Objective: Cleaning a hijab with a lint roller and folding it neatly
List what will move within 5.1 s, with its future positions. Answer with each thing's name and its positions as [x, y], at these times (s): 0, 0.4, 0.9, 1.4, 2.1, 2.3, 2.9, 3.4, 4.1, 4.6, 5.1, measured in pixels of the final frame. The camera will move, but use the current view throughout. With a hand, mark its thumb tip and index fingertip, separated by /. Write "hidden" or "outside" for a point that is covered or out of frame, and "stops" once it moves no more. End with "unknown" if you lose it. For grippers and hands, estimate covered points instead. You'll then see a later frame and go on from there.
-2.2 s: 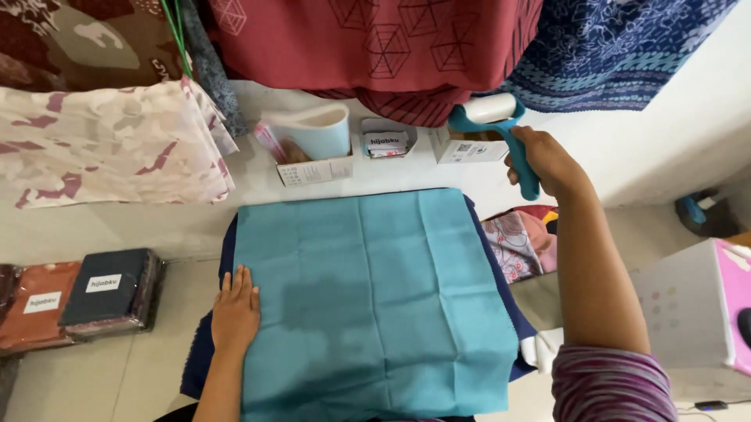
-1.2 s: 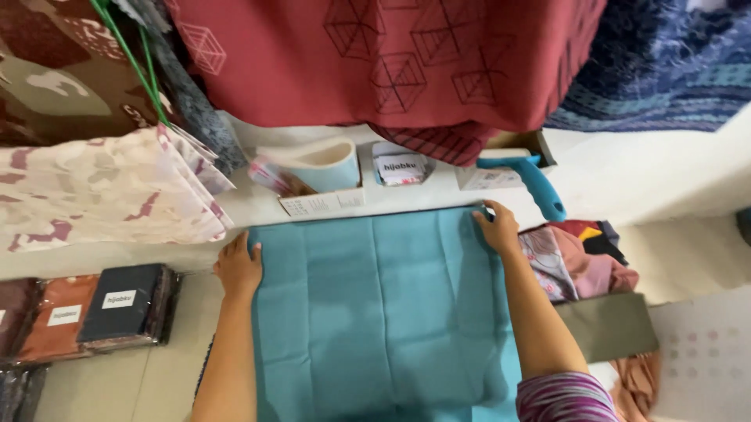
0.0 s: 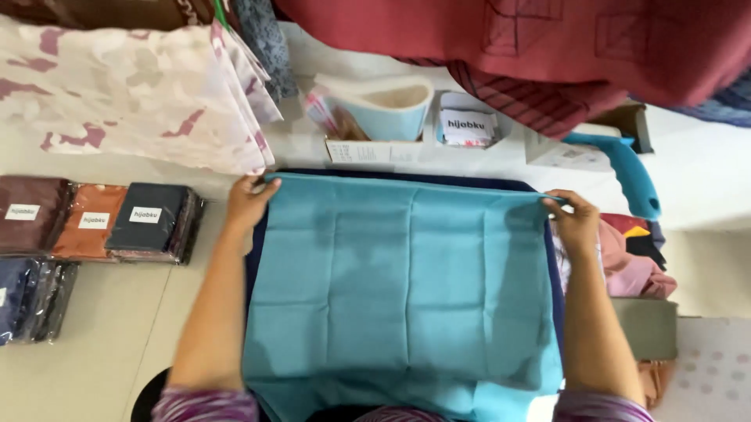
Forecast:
teal hijab: [406, 293] [402, 320] [400, 334] [402, 338] [403, 337] [406, 377] [436, 331] [408, 285] stops
left hand: [279, 180]/[272, 173] [241, 305]/[242, 297] [253, 353]/[256, 344] [260, 278]/[258, 262] [264, 261]/[258, 255] [225, 312]/[218, 305] [189, 198]/[180, 190] [279, 181]/[272, 182] [283, 186]/[276, 191] [276, 181]/[273, 186] [278, 227]/[270, 239]
right hand: [543, 200]/[548, 191] [585, 323]/[587, 322] [560, 370]/[557, 364] [558, 293]/[563, 276] [550, 285]/[561, 280] [610, 349]/[617, 346] [710, 230]/[715, 227] [540, 190]/[542, 195] [537, 193]/[544, 196] [536, 200]/[545, 195] [540, 230]/[551, 223]

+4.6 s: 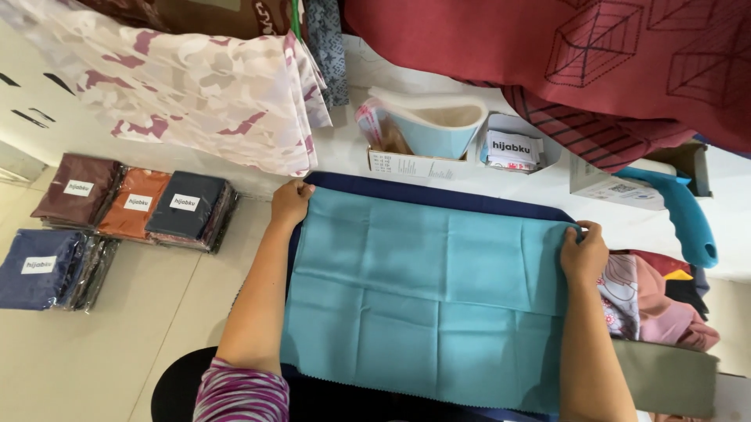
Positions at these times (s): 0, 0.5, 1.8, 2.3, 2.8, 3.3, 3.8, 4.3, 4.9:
left hand: [311, 187]/[307, 191] [311, 232]/[302, 243] [356, 232]/[352, 209] [352, 232]/[335, 204] [350, 234]/[329, 204] [379, 301]/[373, 270] [326, 302]/[308, 271] [305, 321]/[286, 324] [297, 331]/[276, 310]
right hand: [572, 229]/[581, 224] [573, 260]/[586, 254] [476, 252]/[486, 229] [543, 254]/[566, 240] [524, 234]/[541, 214] [462, 325]/[479, 291] [569, 364]/[595, 346] [567, 373]/[579, 369] [587, 386]/[610, 372]

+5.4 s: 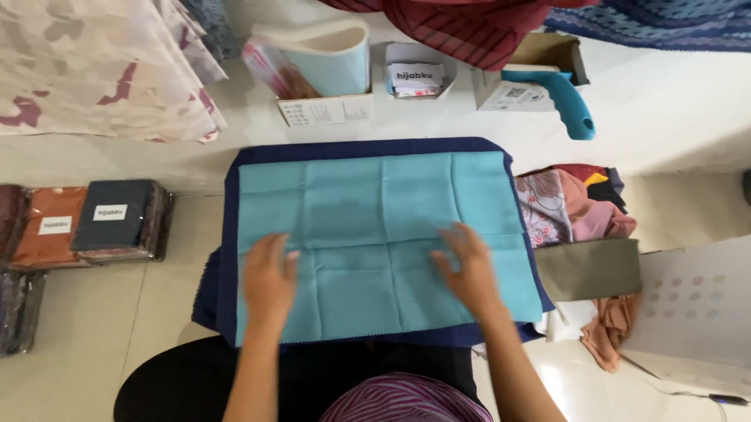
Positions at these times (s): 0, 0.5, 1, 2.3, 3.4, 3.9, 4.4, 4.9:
blue-handled lint roller: [556, 89] [556, 89] [556, 89] [392, 217] [554, 187] [326, 183] [526, 161] [385, 207]
left hand: [294, 255]/[286, 241] [271, 273]/[256, 255] [308, 193]/[298, 173] [280, 213]/[270, 194] stops
right hand: [437, 255]/[440, 233] [477, 248]/[491, 230] [411, 197]/[414, 169] [413, 219]/[414, 203] [566, 172]/[581, 177] [335, 170]/[354, 176] [536, 152]/[555, 169] [394, 196]/[412, 203]

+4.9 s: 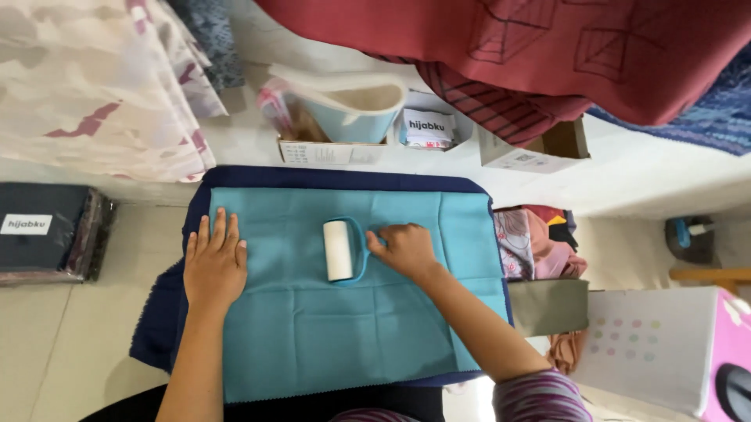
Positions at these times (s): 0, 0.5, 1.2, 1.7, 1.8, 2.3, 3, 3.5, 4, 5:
teal hijab: [361, 288] [361, 288] [361, 288] [361, 288] [361, 288] [361, 288] [363, 276] [364, 275] [359, 245] [352, 245]
blue-handled lint roller: [364, 247] [509, 260] [507, 285] [610, 182] [606, 176] [568, 176] stops
left hand: [242, 244]/[234, 218] [242, 245]/[233, 219] [239, 244]/[227, 219] [239, 245]/[224, 217] [238, 244]/[223, 217] [251, 273]/[248, 260] [260, 365]/[264, 359] [223, 364]/[226, 356] [194, 241]/[188, 243] [216, 206]/[202, 196]
right hand: [373, 235]/[390, 243] [516, 254]/[528, 268] [515, 278]/[521, 295] [615, 202]/[596, 210] [602, 187]/[587, 194] [570, 267]/[583, 263] [408, 380]/[408, 345] [454, 354]/[452, 346] [511, 250]/[512, 245] [480, 215]/[486, 219]

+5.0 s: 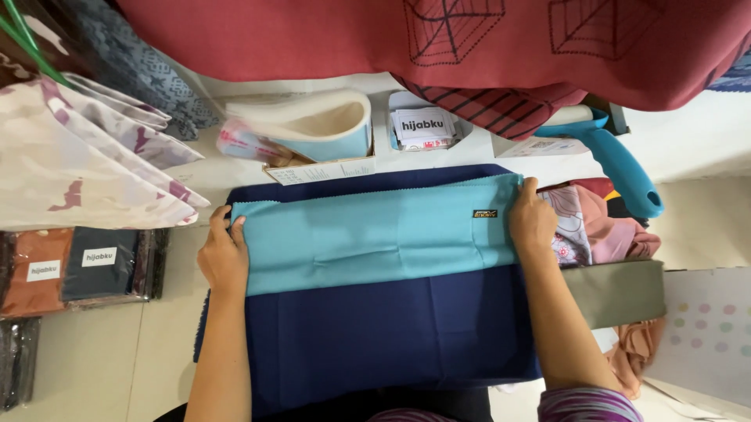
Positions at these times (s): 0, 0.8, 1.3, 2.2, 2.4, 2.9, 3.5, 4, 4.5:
teal hijab: [380, 237] [381, 231] [381, 231] [377, 237] [382, 239] [384, 270] [382, 277] [386, 286] [384, 285]
left hand: [243, 217]/[228, 210] [344, 260]/[344, 232] [290, 261]/[286, 238] [262, 228]/[260, 224] [250, 291]/[249, 286] [257, 376]/[256, 370] [243, 383]/[244, 380] [264, 322]/[258, 304] [257, 291]/[255, 285]
right hand: [520, 187]/[527, 190] [412, 259]/[408, 225] [482, 241]/[487, 215] [476, 202]/[481, 199] [516, 252]/[515, 245] [532, 336]/[528, 327] [537, 347]/[529, 340] [514, 281]/[505, 258] [516, 256]/[513, 245]

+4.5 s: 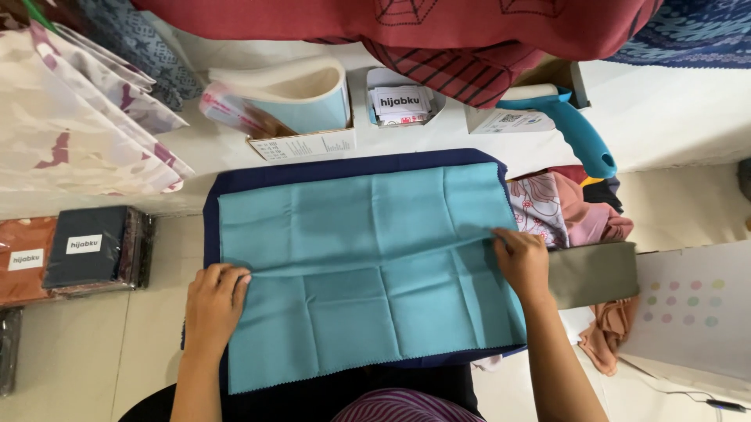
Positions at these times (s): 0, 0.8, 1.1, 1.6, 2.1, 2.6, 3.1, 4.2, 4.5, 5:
teal hijab: [371, 267] [369, 259] [370, 259] [372, 261] [373, 263] [373, 263] [373, 263] [378, 256] [379, 248] [375, 228]
left hand: [246, 277]/[244, 271] [206, 192]/[208, 195] [236, 245]/[236, 244] [231, 265]/[233, 258] [239, 252]/[231, 241] [286, 211]/[267, 188] [306, 328]/[296, 311] [261, 327]/[269, 320] [248, 327]/[254, 320] [235, 243]/[232, 236]
right hand: [497, 241]/[494, 231] [503, 153]/[501, 149] [492, 215]/[490, 206] [496, 237]/[492, 226] [497, 219]/[489, 196] [457, 187]/[462, 162] [475, 277]/[474, 253] [372, 335]/[374, 308] [470, 317]/[465, 308] [518, 208]/[524, 206]

